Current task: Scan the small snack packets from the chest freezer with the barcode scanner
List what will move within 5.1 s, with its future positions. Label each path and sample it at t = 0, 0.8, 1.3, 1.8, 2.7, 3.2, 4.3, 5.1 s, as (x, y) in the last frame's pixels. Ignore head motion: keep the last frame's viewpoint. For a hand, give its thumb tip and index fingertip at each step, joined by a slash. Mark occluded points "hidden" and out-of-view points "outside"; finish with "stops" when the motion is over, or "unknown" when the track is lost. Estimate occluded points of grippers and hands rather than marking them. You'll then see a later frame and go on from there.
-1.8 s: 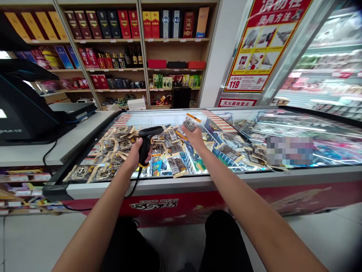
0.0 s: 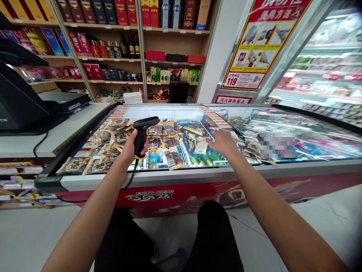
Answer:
yellow-edged snack packet: hidden hidden hidden hidden hidden (223, 134) (178, 130) (178, 129)
right hand: (204, 138)/(209, 134) (187, 116)/(180, 120) unknown

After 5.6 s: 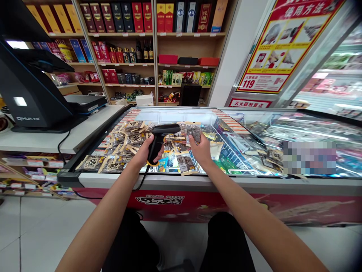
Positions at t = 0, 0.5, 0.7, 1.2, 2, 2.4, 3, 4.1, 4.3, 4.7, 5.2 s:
clear brown snack packet: hidden hidden hidden (268, 155) (206, 130) (189, 124) (186, 123) hidden hidden hidden hidden
small brown snack packet: hidden hidden hidden hidden hidden hidden hidden (253, 158) (250, 151) (208, 131) (194, 132)
left hand: (155, 134)/(165, 143) (150, 130)/(160, 137) (151, 130)/(161, 138) (153, 130)/(162, 137) (154, 132)/(163, 140) (159, 138)/(167, 147) (153, 133)/(163, 139) (152, 132)/(161, 138) (152, 132)/(161, 138) (154, 135)/(165, 142) (155, 136)/(165, 144)
right hand: (189, 135)/(190, 134) (181, 125)/(183, 126) (189, 130)/(188, 132) (260, 155)/(272, 152) (208, 131)/(212, 128) (191, 127)/(194, 125) (190, 122)/(194, 121) (244, 160)/(254, 161) (240, 147)/(245, 145) (202, 131)/(206, 135) (189, 132)/(192, 136)

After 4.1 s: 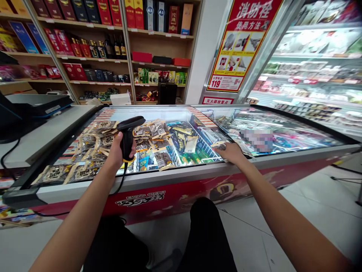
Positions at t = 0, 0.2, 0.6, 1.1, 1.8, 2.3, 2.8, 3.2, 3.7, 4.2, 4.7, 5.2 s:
black and yellow barcode scanner: (127, 134) (128, 134) (132, 137) (133, 138) (129, 136) (123, 132) (128, 134) (129, 136) (129, 136) (132, 137) (136, 140) (125, 133)
small brown snack packet: (219, 147) (216, 141) (179, 126) (167, 129) (168, 128) hidden hidden hidden hidden hidden hidden hidden
small brown snack packet: hidden hidden hidden hidden hidden hidden hidden (237, 144) (222, 135) (170, 130) (170, 131) (172, 124)
left hand: (124, 131)/(135, 137) (123, 131)/(135, 137) (127, 134)/(140, 141) (127, 135)/(140, 142) (123, 132)/(138, 138) (116, 126)/(132, 134) (122, 131)/(136, 136) (124, 133)/(136, 138) (125, 133)/(138, 139) (126, 133)/(140, 139) (130, 136)/(143, 143) (119, 131)/(134, 134)
right hand: (213, 149)/(220, 149) (208, 138)/(212, 136) (175, 127)/(179, 130) (163, 129)/(166, 132) (165, 125)/(167, 127) (150, 120)/(151, 116) (209, 142)/(220, 136) (234, 146)/(237, 144) (217, 134)/(219, 133) (171, 126)/(168, 126) (170, 126)/(167, 126) (170, 122)/(167, 123)

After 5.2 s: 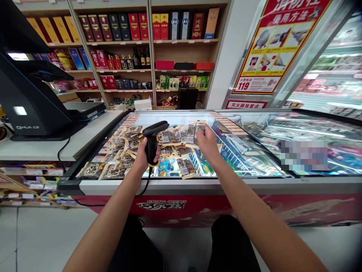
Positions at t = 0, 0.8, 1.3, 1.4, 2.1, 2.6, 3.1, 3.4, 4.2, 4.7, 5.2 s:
black and yellow barcode scanner: (152, 138) (156, 138) (174, 163) (175, 164) (172, 167) (172, 167) (175, 166) (229, 145) (238, 151) (234, 155) (224, 159)
clear dark snack packet: (187, 166) (187, 166) (187, 166) (187, 166) (187, 166) (187, 166) (187, 166) (187, 166) (184, 162) (185, 138) (186, 142)
left hand: (147, 137)/(160, 140) (153, 142)/(161, 141) (171, 175)/(173, 161) (171, 176)/(173, 160) (157, 160)/(142, 140) (146, 162)/(149, 159) (151, 172)/(158, 173) (159, 166)/(162, 166) (182, 168)/(182, 157) (187, 143)/(182, 134) (185, 148)/(182, 140)
right hand: (196, 129)/(193, 130) (180, 120)/(180, 119) (206, 142)/(205, 140) (207, 144)/(206, 142) (188, 163)/(192, 139) (169, 182)/(172, 182) (172, 170)/(174, 172) (228, 139)/(223, 146) (232, 152)/(228, 151) (233, 151)/(226, 154) (225, 154)/(216, 159)

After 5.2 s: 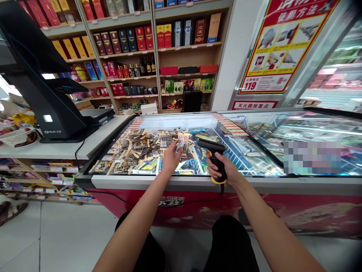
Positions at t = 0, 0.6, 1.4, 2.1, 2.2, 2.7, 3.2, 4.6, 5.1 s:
black and yellow barcode scanner: (215, 157) (217, 158) (201, 155) (209, 158) (211, 159) (224, 157) (274, 152) (332, 167) (249, 163)
clear dark snack packet: (183, 143) (183, 144) (181, 144) (183, 145) (184, 145) (181, 145) (224, 147) (236, 158) hidden
small brown snack packet: hidden hidden hidden hidden hidden hidden (169, 164) (166, 162) (167, 144)
left hand: (183, 148)/(180, 141) (183, 148)/(180, 141) (182, 149)/(181, 142) (183, 149)/(182, 142) (182, 149)/(181, 142) (182, 149)/(179, 141) (220, 155)/(224, 149) (168, 164)/(169, 160) (174, 144)/(174, 143)
right hand: (214, 153)/(209, 158) (216, 154)/(211, 160) (197, 149)/(195, 155) (205, 152)/(203, 159) (206, 152)/(204, 159) (222, 151)/(215, 156) (279, 150)/(266, 152) (330, 160)/(317, 174) (250, 160)/(241, 163)

